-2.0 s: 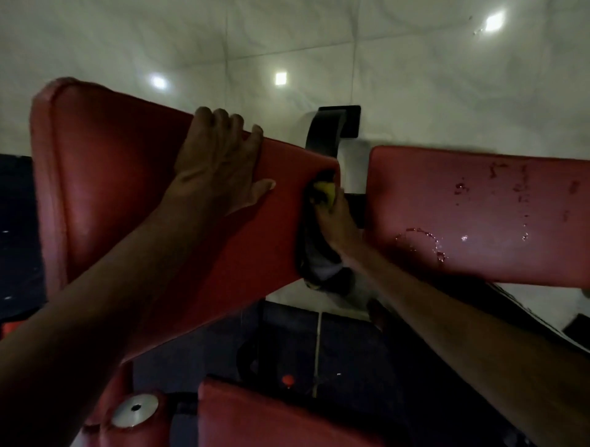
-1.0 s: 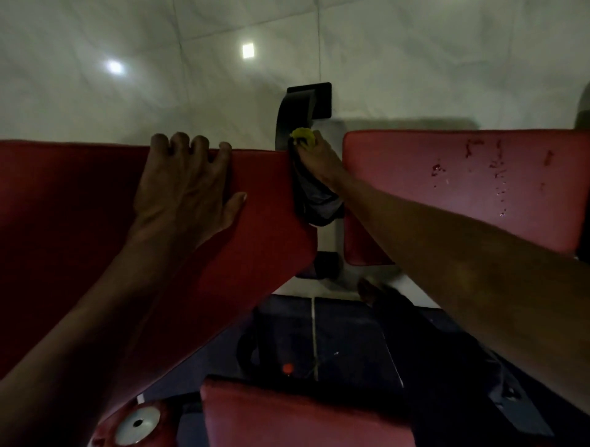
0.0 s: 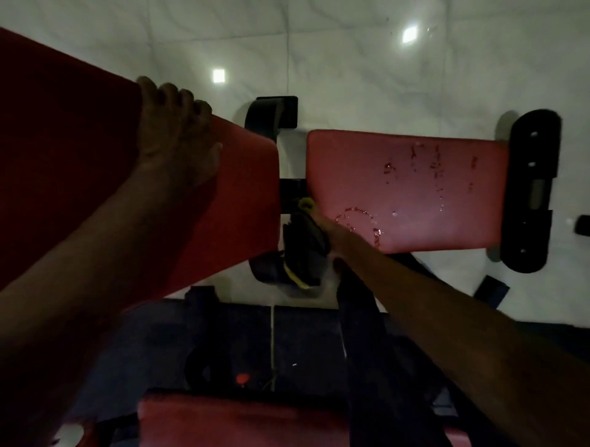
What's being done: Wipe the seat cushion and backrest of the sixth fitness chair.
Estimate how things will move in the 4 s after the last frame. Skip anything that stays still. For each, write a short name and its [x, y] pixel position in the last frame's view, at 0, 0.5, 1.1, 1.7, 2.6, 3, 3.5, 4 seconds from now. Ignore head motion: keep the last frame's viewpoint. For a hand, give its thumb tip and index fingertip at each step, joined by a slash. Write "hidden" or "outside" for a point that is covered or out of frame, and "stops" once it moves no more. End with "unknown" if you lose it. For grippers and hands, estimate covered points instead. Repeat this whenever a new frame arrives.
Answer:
yellow and grey towel: [304, 245] [383, 209] [361, 199] [364, 185] [348, 209] [337, 251] [345, 254] [358, 201]
left hand: [222, 144]/[193, 111] [316, 226]/[304, 220] [332, 226]/[307, 212] [325, 221]/[305, 205] [311, 233]/[304, 216] [292, 239]/[302, 232] [290, 222]/[303, 217] [314, 222]/[301, 210]
right hand: [310, 211]/[302, 224] [369, 209]/[381, 181] [352, 205]/[354, 174] [354, 187]/[357, 156] [334, 213]/[336, 193] [325, 258]/[311, 239] [337, 261]/[318, 249] [345, 206]/[355, 185]

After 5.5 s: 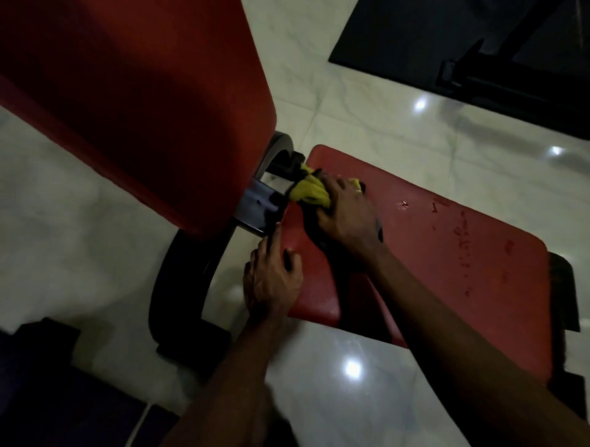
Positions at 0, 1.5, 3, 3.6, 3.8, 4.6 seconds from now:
yellow and grey towel: [327, 201] [408, 268] [381, 186] [425, 208] [446, 244] [415, 324]
left hand: [290, 254]/[277, 229] [310, 222]/[291, 199] [312, 223]/[291, 200] [359, 180]/[355, 165] [374, 176]/[371, 166] [378, 179]/[373, 162]
right hand: [311, 203]/[316, 178] [404, 278]/[417, 246] [371, 175]/[385, 164] [416, 199]/[424, 191] [432, 239]/[449, 216] [401, 339]/[405, 291]

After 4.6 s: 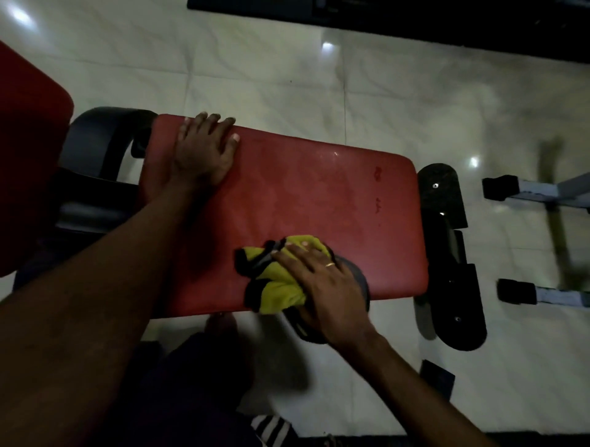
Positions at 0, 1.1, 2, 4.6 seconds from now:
yellow and grey towel: [297, 281] [334, 156] [339, 273] [345, 280]
left hand: [234, 137]/[228, 119] [234, 140]/[227, 123] [286, 164]/[278, 138] [202, 225]/[193, 200]
right hand: [288, 300]/[279, 252] [321, 150]/[333, 137] [323, 286]/[323, 240] [335, 297]/[336, 249]

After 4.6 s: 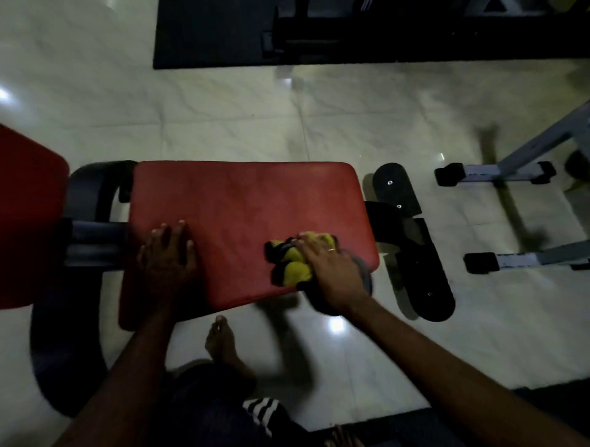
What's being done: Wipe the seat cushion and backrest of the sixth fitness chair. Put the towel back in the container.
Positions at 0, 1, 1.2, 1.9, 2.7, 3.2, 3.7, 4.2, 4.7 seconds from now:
yellow and grey towel: [309, 267] [266, 187] [221, 220] [241, 230] [310, 266] [348, 238] [287, 214] [159, 47] hidden
left hand: [186, 242]/[176, 224] [166, 255]/[142, 236] [164, 256]/[141, 237] [155, 258]/[125, 244] [165, 275]/[132, 263] [160, 276]/[130, 262] [79, 266]/[48, 243] outside unknown
right hand: [303, 282]/[297, 243] [254, 183]/[266, 167] [211, 234]/[204, 199] [230, 230]/[230, 212] [321, 274]/[305, 234] [336, 231]/[345, 212] [272, 195]/[276, 197] outside unknown

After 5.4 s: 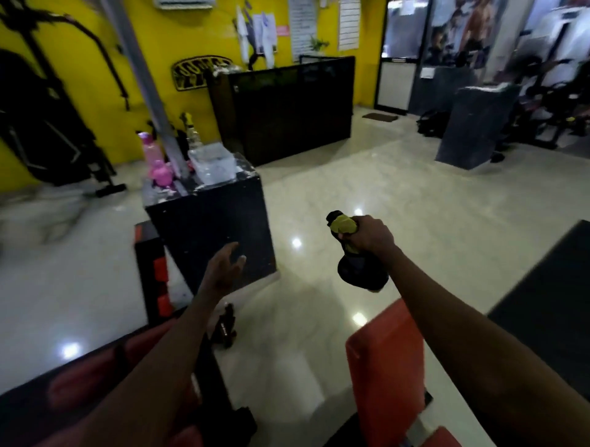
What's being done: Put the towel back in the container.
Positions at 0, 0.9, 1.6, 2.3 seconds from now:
yellow and grey towel: [356, 253] [253, 198] [240, 154] [217, 140]
left hand: [243, 260]/[234, 245] [170, 204]/[163, 193] [185, 167]/[182, 162] [192, 154]/[188, 149]
right hand: [339, 236]/[345, 230] [234, 184]/[244, 176] [227, 144]/[237, 145] [212, 131]/[222, 127]

